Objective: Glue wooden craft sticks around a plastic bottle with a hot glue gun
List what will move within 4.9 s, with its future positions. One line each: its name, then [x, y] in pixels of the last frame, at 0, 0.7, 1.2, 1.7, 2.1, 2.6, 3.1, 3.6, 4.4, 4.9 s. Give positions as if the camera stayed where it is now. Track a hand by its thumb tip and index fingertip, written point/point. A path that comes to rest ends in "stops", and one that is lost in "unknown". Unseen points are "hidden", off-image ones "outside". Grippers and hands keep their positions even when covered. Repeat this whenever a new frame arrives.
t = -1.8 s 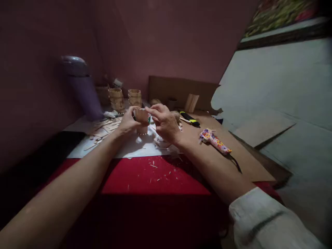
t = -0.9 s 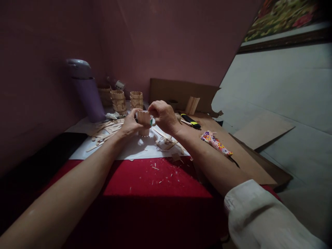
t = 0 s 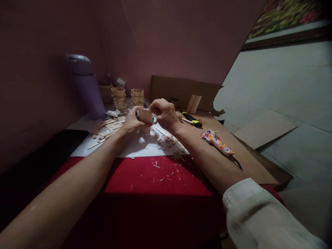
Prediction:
right hand: [152, 111]/[152, 114] [152, 110]/[149, 113] [159, 117]/[155, 117] [160, 122]/[156, 125] [160, 123]/[157, 125] [160, 123]/[157, 126] [157, 118]/[148, 108] [151, 118]/[141, 108] [161, 117]/[155, 103] [161, 119]/[158, 112]

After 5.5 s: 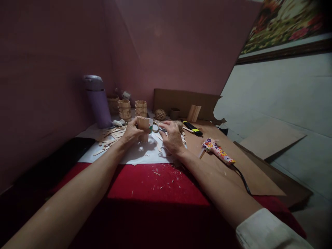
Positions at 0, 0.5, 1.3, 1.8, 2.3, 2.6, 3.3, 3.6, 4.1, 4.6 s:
plastic bottle section covered with craft sticks: [145, 130] [144, 127] [147, 126] [146, 127] [146, 125] [150, 127] [155, 137] [154, 134] [149, 126] [153, 133]
left hand: [152, 131]/[146, 123] [152, 126]/[145, 118] [154, 119]/[154, 121] [154, 119]/[152, 121] [154, 118]/[150, 118] [157, 124]/[149, 116] [162, 136]/[163, 126] [161, 131]/[161, 124] [150, 114]/[152, 117] [153, 118]/[157, 124]
right hand: [161, 131]/[157, 126] [153, 135]/[154, 121] [149, 139]/[148, 123] [149, 140]/[148, 126] [149, 139]/[148, 125] [163, 125]/[158, 117] [163, 125]/[154, 120] [168, 122]/[160, 119] [150, 136]/[153, 120] [154, 130]/[151, 123]

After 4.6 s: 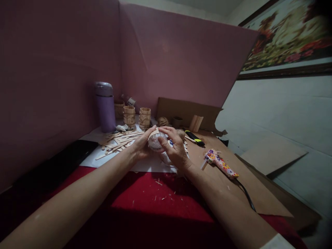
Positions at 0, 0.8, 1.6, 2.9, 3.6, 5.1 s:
plastic bottle section covered with craft sticks: [157, 140] [153, 129] [149, 135] stops
left hand: [158, 126]/[162, 132] [157, 118]/[155, 121] [157, 135]/[146, 122] unknown
right hand: [159, 138]/[156, 130] [159, 139]/[156, 126] [177, 126]/[172, 130] [167, 149]/[166, 147] [168, 143]/[168, 146] [176, 134]/[176, 138]

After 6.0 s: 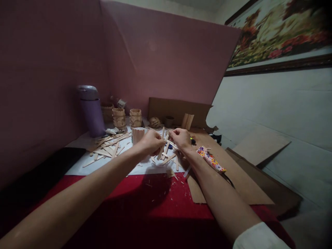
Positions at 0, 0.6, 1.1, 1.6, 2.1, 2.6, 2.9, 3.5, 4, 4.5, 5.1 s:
wooden craft stick: [163, 137] [157, 153] stops
left hand: [164, 141]/[161, 145] [163, 139]/[164, 137] [173, 142]/[168, 146] [164, 134]/[162, 142] [156, 133]/[157, 135] [157, 124]/[156, 129] [158, 121]/[152, 129] [158, 132]/[160, 133] [161, 131]/[159, 136] [167, 139]/[163, 147] [163, 135]/[163, 135]
right hand: [169, 131]/[169, 136] [167, 124]/[167, 134] [169, 124]/[165, 134] [162, 131]/[162, 131] [161, 142]/[150, 129] [171, 132]/[167, 131] [168, 126]/[165, 127] [173, 118]/[158, 126] [182, 114]/[164, 124] [180, 115]/[177, 121] [167, 124]/[165, 131]

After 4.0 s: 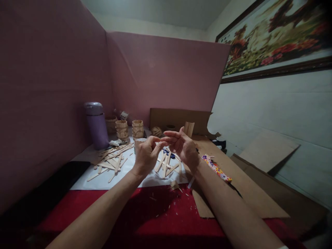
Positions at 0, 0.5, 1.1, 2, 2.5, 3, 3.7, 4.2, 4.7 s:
left hand: [163, 141]/[161, 146] [169, 149]/[165, 158] [165, 145]/[165, 145] [168, 142]/[166, 149] [166, 146]/[164, 148] [168, 145]/[166, 149] [164, 150]/[163, 154] [171, 149]/[165, 162] [166, 144]/[164, 156]
right hand: [182, 124]/[165, 134] [180, 125]/[178, 131] [168, 135]/[166, 141] [165, 139]/[165, 144] [164, 139]/[163, 145] [165, 139]/[166, 145] [174, 132]/[170, 137] [170, 132]/[173, 138] [165, 136]/[163, 144]

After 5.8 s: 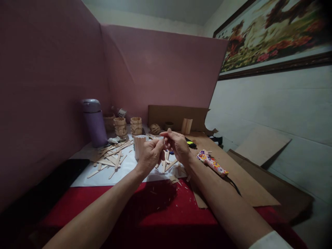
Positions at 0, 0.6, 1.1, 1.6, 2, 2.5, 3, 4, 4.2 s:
wooden craft stick: [159, 160] [159, 160] hidden hidden hidden hidden [162, 147] [165, 140] [163, 137]
left hand: [167, 138]/[165, 151] [162, 138]/[162, 141] unknown
right hand: [167, 128]/[162, 135] [158, 138]/[167, 140] [164, 137]/[170, 139] [166, 137]/[169, 138] [166, 137]/[166, 137] [162, 139]/[163, 139] [164, 135]/[165, 138] [176, 124]/[175, 134] [171, 127]/[173, 134]

